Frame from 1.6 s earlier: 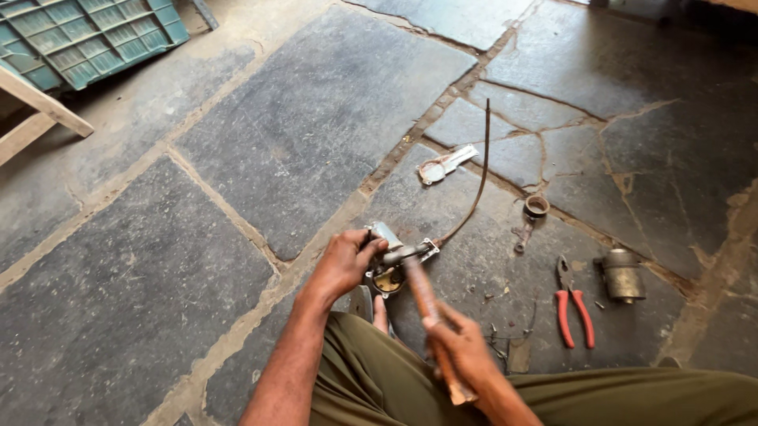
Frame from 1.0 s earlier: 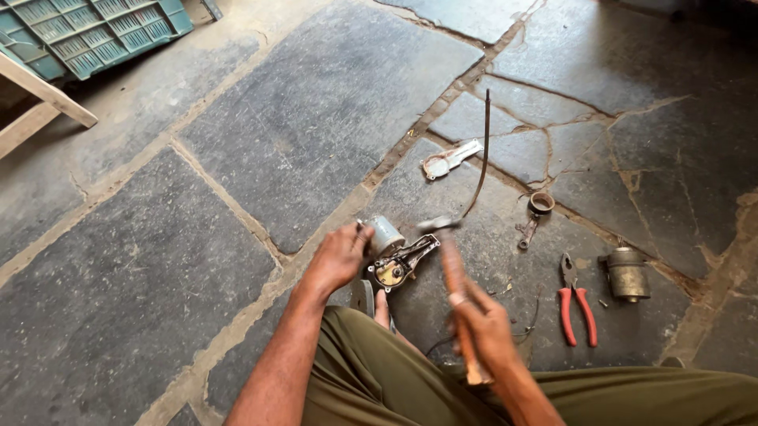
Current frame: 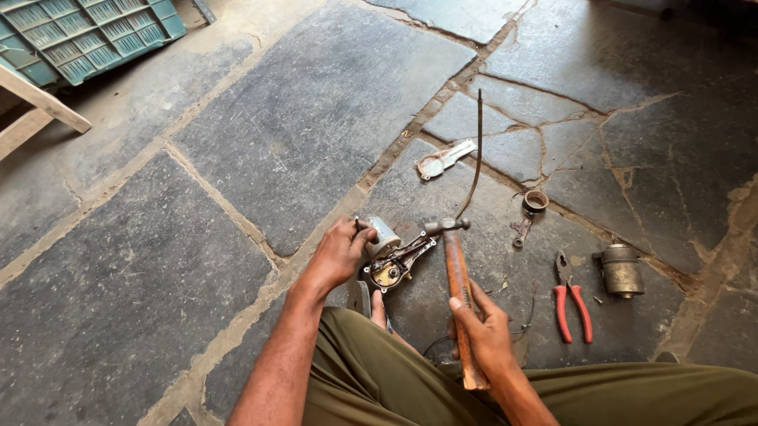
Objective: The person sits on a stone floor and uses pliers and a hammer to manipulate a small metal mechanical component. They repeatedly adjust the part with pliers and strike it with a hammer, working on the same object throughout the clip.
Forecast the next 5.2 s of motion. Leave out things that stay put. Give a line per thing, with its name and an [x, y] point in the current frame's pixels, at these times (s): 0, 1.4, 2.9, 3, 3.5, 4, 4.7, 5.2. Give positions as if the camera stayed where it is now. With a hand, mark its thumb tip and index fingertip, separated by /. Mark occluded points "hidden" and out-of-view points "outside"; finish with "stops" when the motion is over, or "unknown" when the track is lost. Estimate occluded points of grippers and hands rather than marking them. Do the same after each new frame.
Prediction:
wooden-handled ball-peen hammer: [458, 288] [441, 293] [495, 281] [514, 282] [515, 279] [530, 286] [497, 260] [495, 242]
motor gearbox assembly with cable: [391, 256] [387, 258] [384, 256] [383, 255] [390, 255] [427, 248] [438, 251] [441, 250]
thin metal punch: [359, 226] [358, 223] [355, 228] [356, 225] [367, 225] [397, 224] [430, 245] [435, 236]
left hand: [371, 233]/[373, 236] [368, 233]/[363, 231] [372, 239]/[367, 239] [375, 241]/[365, 241] [388, 233]/[383, 243] [412, 231]/[406, 228] [442, 256]/[441, 251] [439, 251]/[439, 246]
right hand: [453, 302]/[460, 276] [432, 306]/[434, 292] [484, 289]/[494, 274] [503, 285]/[502, 282] [508, 279]/[503, 275] [523, 287]/[518, 287] [506, 316]/[524, 249] [497, 304]/[521, 232]

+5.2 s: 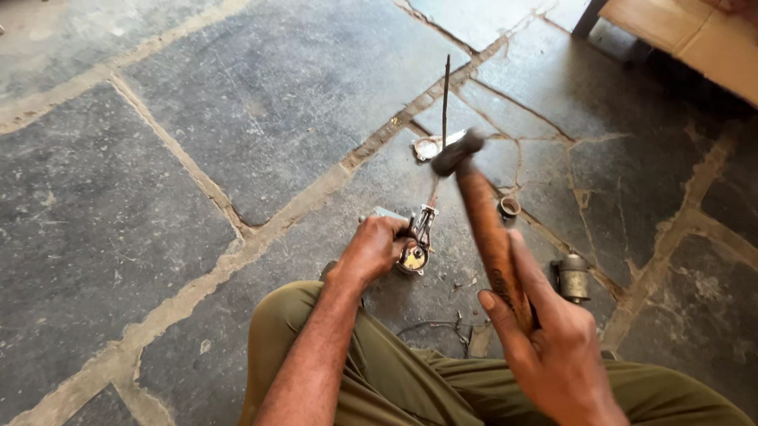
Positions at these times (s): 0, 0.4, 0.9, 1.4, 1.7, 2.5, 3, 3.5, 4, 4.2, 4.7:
wooden-handled ball-peen hammer: [491, 237] [491, 229] [513, 255] [440, 300] [496, 278] [417, 305] [403, 308] [405, 312] [490, 287] [474, 284] [443, 289]
motor gearbox assembly with cable: [413, 241] [413, 243] [410, 244] [393, 257] [392, 256] [388, 256] [383, 255] stops
thin metal punch: [410, 227] [408, 228] [403, 213] [392, 211] [391, 212] [373, 212] [369, 213] [368, 210] [364, 210] [363, 208] [369, 213]
left hand: [412, 243]/[412, 238] [410, 243]/[409, 237] [409, 216]/[403, 224] [399, 212]/[390, 220] [396, 212]/[387, 223] [386, 212]/[375, 227] [381, 210]/[372, 222] [384, 210]/[374, 229] [383, 202]/[374, 222] [379, 207]/[376, 214] [383, 214]/[375, 223]
right hand: [486, 295]/[517, 230] [490, 293]/[522, 233] [510, 277]/[510, 259] [450, 314]/[443, 302] [497, 282]/[484, 289] [426, 320]/[416, 314] [410, 321]/[402, 308] [408, 326]/[402, 311] [493, 289]/[482, 292] [479, 292]/[467, 290] [441, 295]/[438, 287]

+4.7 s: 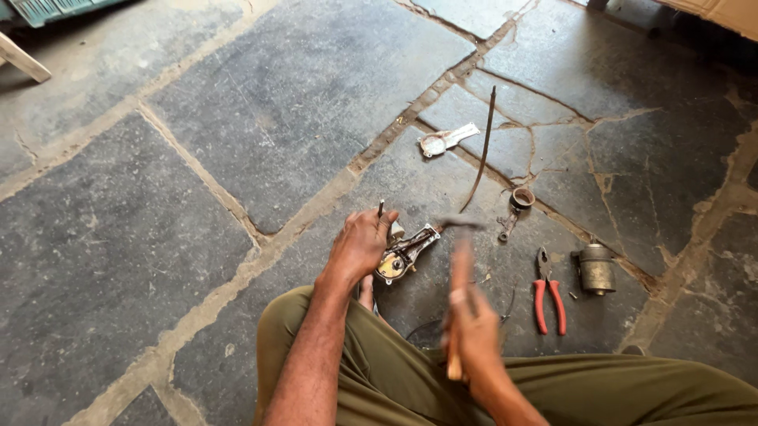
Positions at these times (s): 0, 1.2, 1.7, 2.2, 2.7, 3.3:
wooden-handled ball-peen hammer: [459, 286] [391, 327] [477, 280] [474, 282] [473, 281] [432, 266]
thin metal punch: [380, 214] [370, 222] [362, 212] [358, 208] [371, 222] hidden
left hand: [393, 214]/[387, 223] [377, 221]/[369, 239] [378, 203]/[375, 215] [371, 209]/[370, 223] [383, 226]/[377, 238] [385, 243]/[384, 239]
right hand: [457, 293]/[455, 284] [399, 339]/[393, 311] [469, 294]/[484, 281] [467, 295]/[470, 281] [467, 295]/[469, 283] [453, 313]/[452, 251]

